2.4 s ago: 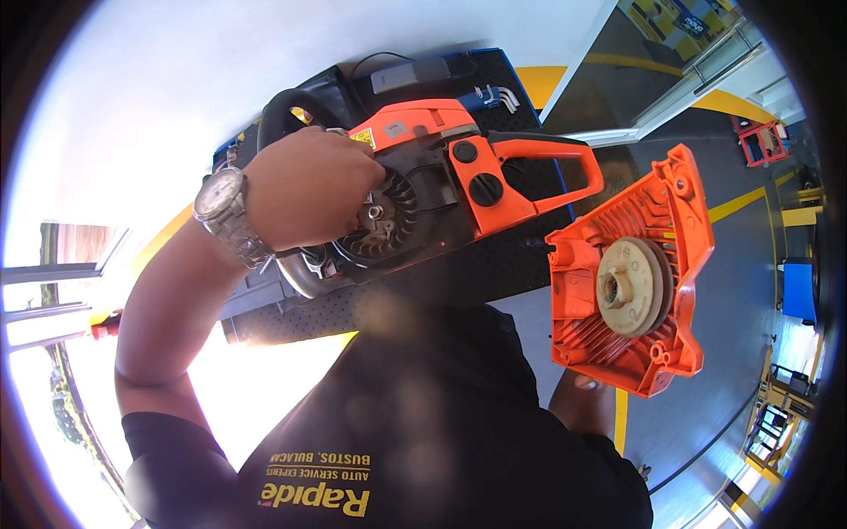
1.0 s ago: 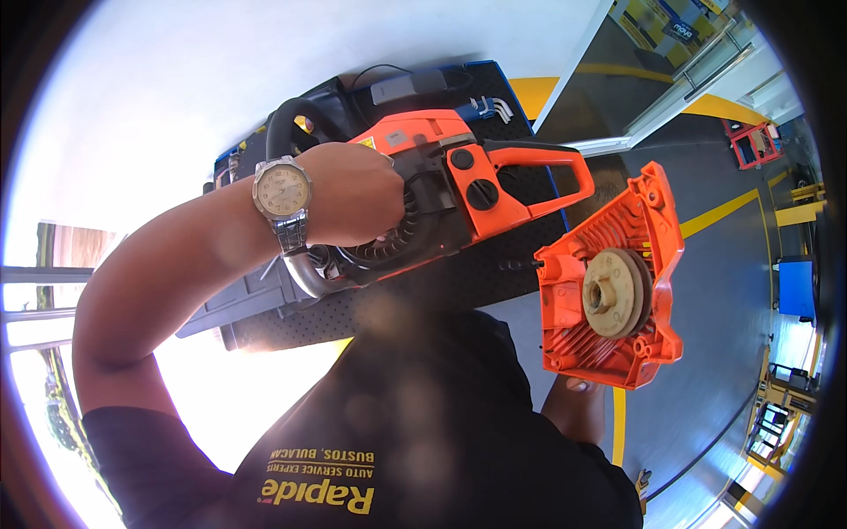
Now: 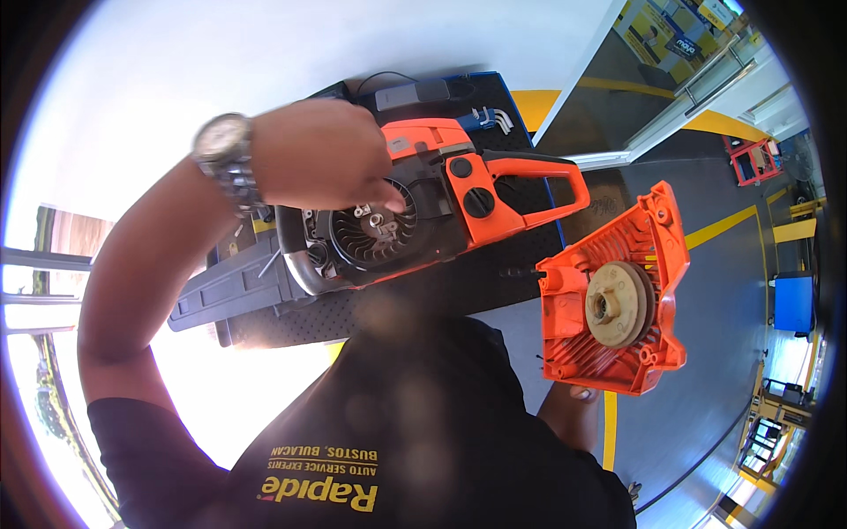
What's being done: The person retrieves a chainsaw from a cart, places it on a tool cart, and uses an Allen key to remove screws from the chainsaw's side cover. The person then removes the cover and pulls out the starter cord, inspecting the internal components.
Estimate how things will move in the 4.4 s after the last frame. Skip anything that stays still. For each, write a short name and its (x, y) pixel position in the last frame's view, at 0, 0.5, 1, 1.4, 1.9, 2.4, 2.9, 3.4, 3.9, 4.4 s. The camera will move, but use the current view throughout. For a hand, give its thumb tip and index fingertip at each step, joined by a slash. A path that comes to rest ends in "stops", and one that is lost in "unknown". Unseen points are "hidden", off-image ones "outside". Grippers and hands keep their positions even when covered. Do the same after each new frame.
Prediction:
orange recoil starter cover with pulley: hidden hidden hidden hidden (657, 281) (572, 272) (580, 296) (562, 284) (589, 300) (566, 296)
starter pull cord: hidden hidden hidden hidden hidden hidden (486, 326) (483, 325) (407, 314) (449, 331)
left hand: (382, 196)/(352, 184) (448, 366)/(429, 325) (534, 315)/(574, 286) (566, 333)/(572, 208) (561, 375)/(581, 251) (499, 382)/(516, 251) (453, 329)/(469, 309) (451, 343)/(468, 325) (280, 292)/(284, 277) (415, 344)/(430, 335)

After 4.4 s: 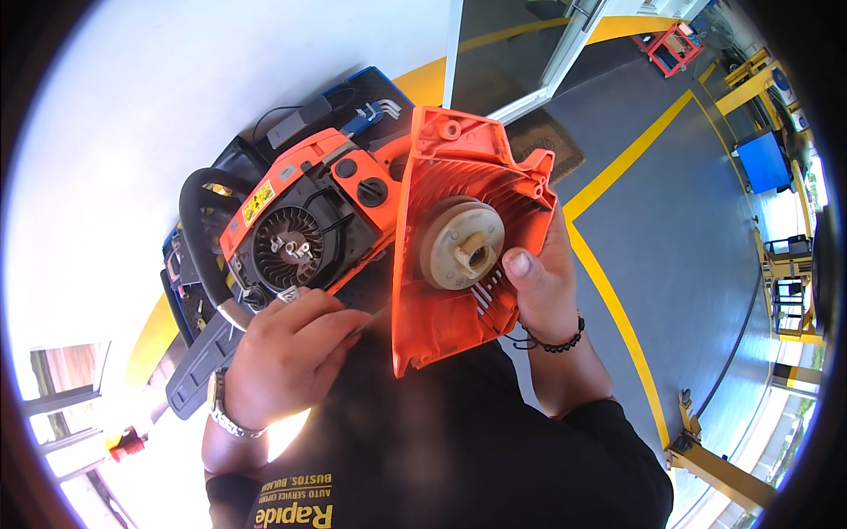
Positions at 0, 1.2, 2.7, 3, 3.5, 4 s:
orange recoil starter cover with pulley: (466, 238) (479, 201) (499, 215) (433, 238) (498, 204) (506, 180)
starter pull cord: (379, 315) (336, 315) (328, 346) (355, 336) (336, 307) (333, 319)
left hand: (355, 338)/(359, 324) (281, 363)/(268, 336) (178, 400)/(177, 393) (282, 360)/(293, 342) (210, 354)/(203, 350) (190, 358)/(178, 348)
right hand: (499, 259)/(509, 166) (525, 192)/(505, 145) (526, 194)/(518, 161) (464, 228)/(464, 167) (530, 168)/(522, 153) (540, 143)/(523, 128)

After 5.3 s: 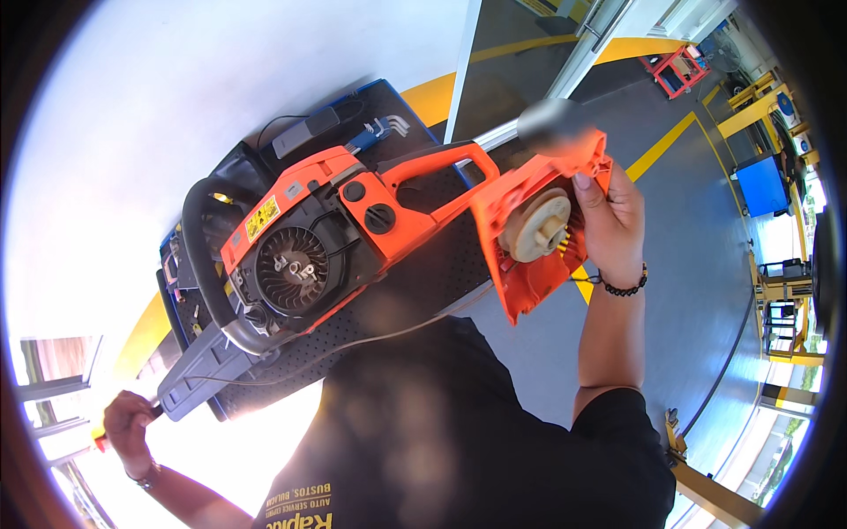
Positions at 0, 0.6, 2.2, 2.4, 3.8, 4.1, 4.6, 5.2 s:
orange recoil starter cover with pulley: (540, 225) (359, 353) (279, 414) (272, 409) (200, 462) (247, 396) (265, 373) (258, 386)
starter pull cord: (331, 353) hidden (350, 369) (298, 405) (341, 457) (303, 372) hidden hidden
left hand: (145, 413)/(142, 410) (301, 461)/(355, 252) (240, 465)/(284, 387) (228, 450)/(275, 382) (183, 457)/(200, 411) (202, 420)/(238, 338) (284, 421)/(235, 363) (293, 429)/(235, 374)
right hand: (576, 169)/(564, 146) (356, 243)/(277, 243) (348, 390)/(376, 366) (284, 415)/(318, 395) (368, 472)/(417, 427) (314, 427)/(306, 351) (293, 395)/(290, 314) (288, 423)/(268, 322)

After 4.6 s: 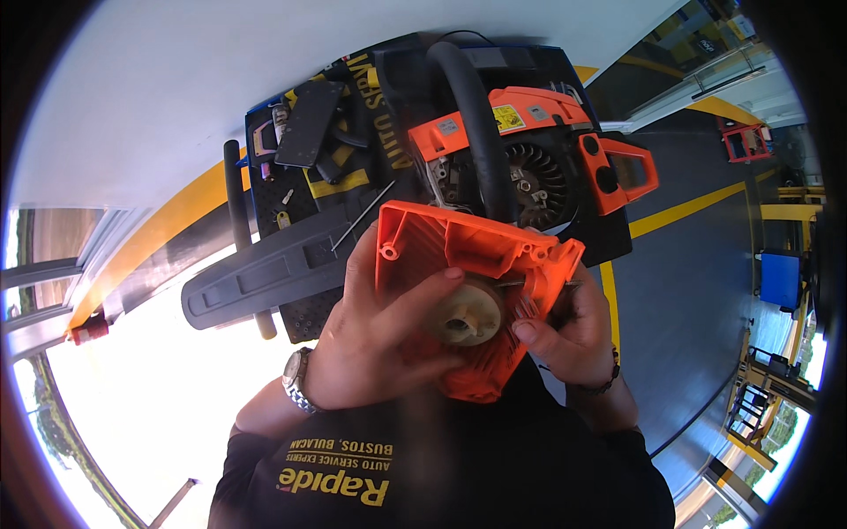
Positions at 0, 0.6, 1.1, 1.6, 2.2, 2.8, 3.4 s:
orange recoil starter cover with pulley: (471, 294) (473, 309) (477, 313) (460, 329) (485, 381) (542, 417) (446, 457)
starter pull cord: hidden hidden hidden hidden (516, 304) (507, 367) (514, 382)
left hand: (446, 356)/(459, 273) (468, 366)/(450, 288) (468, 361)/(446, 284) (455, 365)/(436, 298) (475, 401)/(470, 353) (540, 438)/(528, 398) (463, 469)/(423, 444)
right hand: (518, 324)/(528, 233) (512, 357)/(540, 236) (512, 356)/(539, 245) (490, 369)/(518, 273) (495, 426)/(537, 346) (566, 423)/(568, 368) (525, 443)/(500, 414)

